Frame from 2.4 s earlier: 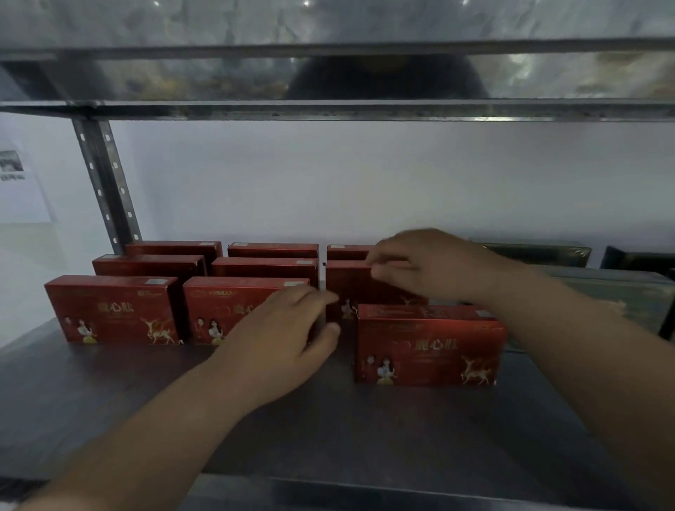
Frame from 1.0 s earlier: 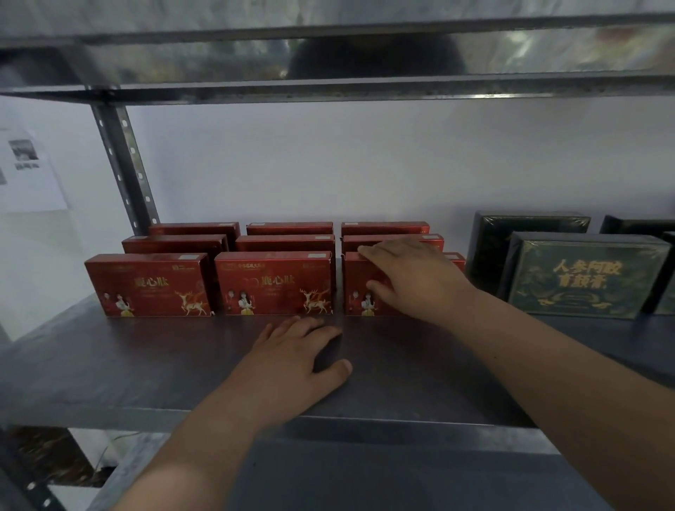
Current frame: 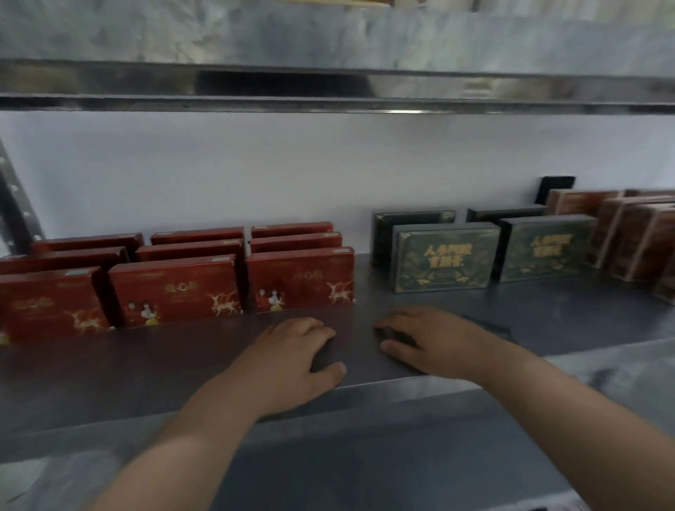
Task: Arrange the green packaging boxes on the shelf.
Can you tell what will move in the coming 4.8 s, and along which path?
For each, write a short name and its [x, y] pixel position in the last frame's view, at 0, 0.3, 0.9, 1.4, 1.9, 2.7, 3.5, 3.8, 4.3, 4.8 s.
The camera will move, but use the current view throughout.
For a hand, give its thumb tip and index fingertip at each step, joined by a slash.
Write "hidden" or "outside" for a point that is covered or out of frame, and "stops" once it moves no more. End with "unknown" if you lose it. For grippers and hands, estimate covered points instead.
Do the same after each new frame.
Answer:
green box with gold lettering: [445, 257] [445, 257] [445, 257] [445, 257] [445, 257] [445, 257] [432, 253] [430, 251] [431, 249] [434, 248]
green box with gold lettering: [545, 248] [545, 248] [545, 248] [545, 248] [545, 248] [545, 248] [518, 247] [514, 245] [517, 245] [520, 244]
green box with gold lettering: [504, 216] [504, 216] [504, 216] [491, 220] [483, 221] [489, 212] stops
left hand: [347, 366]/[337, 325] [401, 329]/[397, 300] [403, 208]/[396, 189] [389, 219]/[394, 209] [376, 216]/[380, 209] [395, 206]/[396, 190] [433, 243]/[433, 218] [431, 240]/[431, 212] stops
right hand: [380, 341]/[373, 320] [434, 309]/[424, 290] [507, 208]/[490, 196] [487, 221]/[474, 209] [477, 219]/[465, 207] [483, 202]/[472, 190] [500, 239]/[486, 214] [494, 237]/[482, 209] [494, 233]/[483, 207] [497, 230]/[484, 206]

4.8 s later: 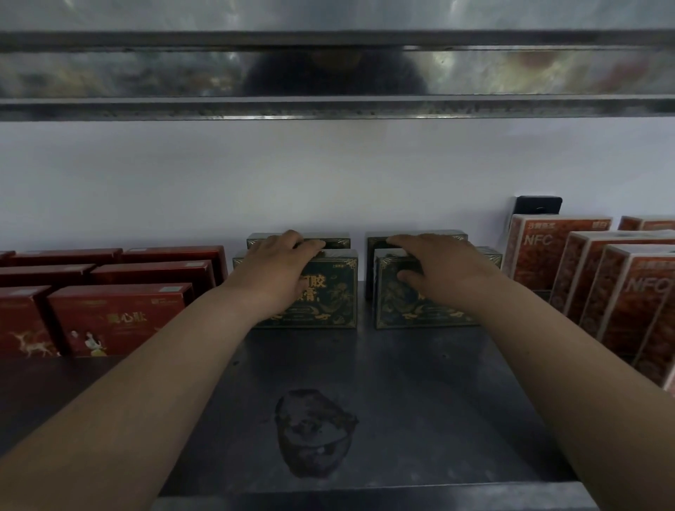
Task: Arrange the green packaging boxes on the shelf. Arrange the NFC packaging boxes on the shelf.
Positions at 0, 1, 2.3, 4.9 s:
green box with gold lettering: [297, 290] [301, 292] [348, 308] hidden
green box with gold lettering: [437, 288] [428, 286] [415, 303] [415, 303]
left hand: [309, 278]/[319, 238] [295, 279]/[312, 251] [584, 317]/[569, 286] [597, 207]/[597, 198]
right hand: [398, 269]/[390, 236] [397, 265]/[389, 249] [674, 334]/[629, 296] outside

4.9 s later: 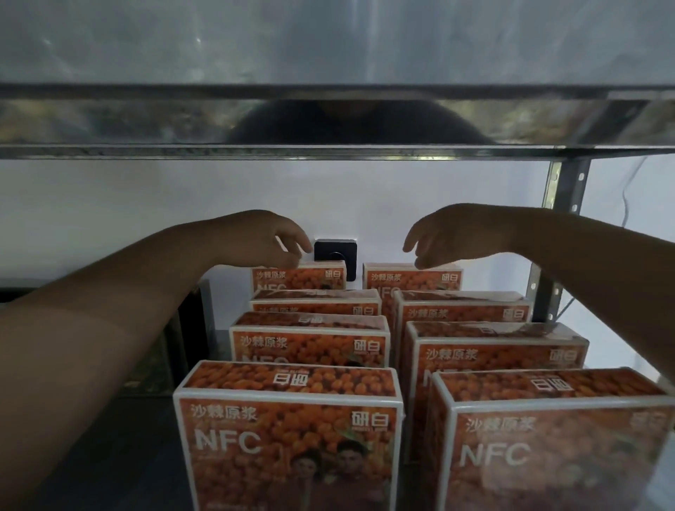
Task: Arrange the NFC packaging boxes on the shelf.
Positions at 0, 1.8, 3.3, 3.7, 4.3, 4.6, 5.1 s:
orange NFC box: [310, 342] [310, 342] [310, 342] [310, 342] [310, 342] [310, 342] [270, 333]
orange NFC box: [496, 353] [496, 353] [496, 353] [496, 353] [496, 353] [494, 354] [459, 342]
orange NFC box: [315, 303] [285, 299] [282, 298] [287, 299] stops
orange NFC box: [462, 309] hidden hidden [420, 304] [400, 312] stops
left hand: [302, 261]/[314, 250] [281, 272]/[289, 267] [299, 277]/[302, 268] [294, 295]/[304, 282] [321, 268]/[327, 254] [321, 349]/[339, 320] [279, 330]/[293, 308]

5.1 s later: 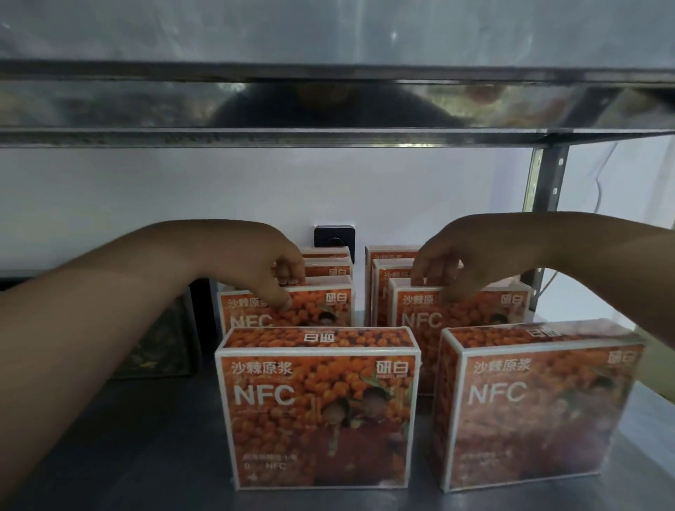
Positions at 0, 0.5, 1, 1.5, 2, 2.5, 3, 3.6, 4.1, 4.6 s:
orange NFC box: [320, 413] [320, 413] [320, 413] [320, 413] [320, 413] [320, 413] [304, 402] [277, 378] [284, 376] [284, 376]
orange NFC box: [538, 408] [538, 408] [538, 408] [538, 408] [538, 408] [538, 408] [516, 395] [471, 376] [477, 380] [477, 380]
orange NFC box: [286, 308] [276, 305] [286, 304] [286, 304] [286, 304] [286, 304] [286, 304] [286, 304] [286, 304] [282, 294]
orange NFC box: [460, 309] [454, 309] [455, 306] [455, 306] [455, 306] [455, 306] [455, 306] [455, 306] [455, 306] [453, 294]
orange NFC box: [411, 271] [411, 271] [429, 270] [427, 270] stops
left hand: [295, 304]/[305, 285] [297, 290]/[298, 275] [291, 265]/[299, 255] [290, 264]/[300, 257] [294, 249]/[303, 241] [389, 296]/[386, 282] [346, 405]/[345, 347] [303, 377]/[312, 318] [290, 275]/[293, 258] [280, 296]/[290, 274]
right hand: [437, 304]/[414, 289] [425, 302]/[408, 284] [435, 277]/[418, 263] [428, 276]/[414, 260] [431, 264]/[421, 247] [457, 290]/[436, 275] [502, 384]/[455, 325] [441, 360]/[408, 310] [440, 268]/[425, 261] [448, 296]/[423, 278]

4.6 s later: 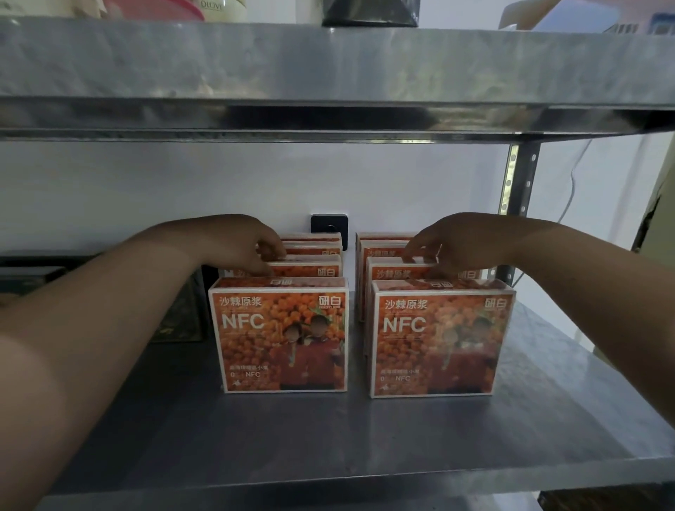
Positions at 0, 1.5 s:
orange NFC box: [281, 270] [306, 272]
left hand: [279, 272]/[288, 255] [312, 329]/[323, 261]
right hand: [421, 273]/[401, 258] [433, 321]/[408, 272]

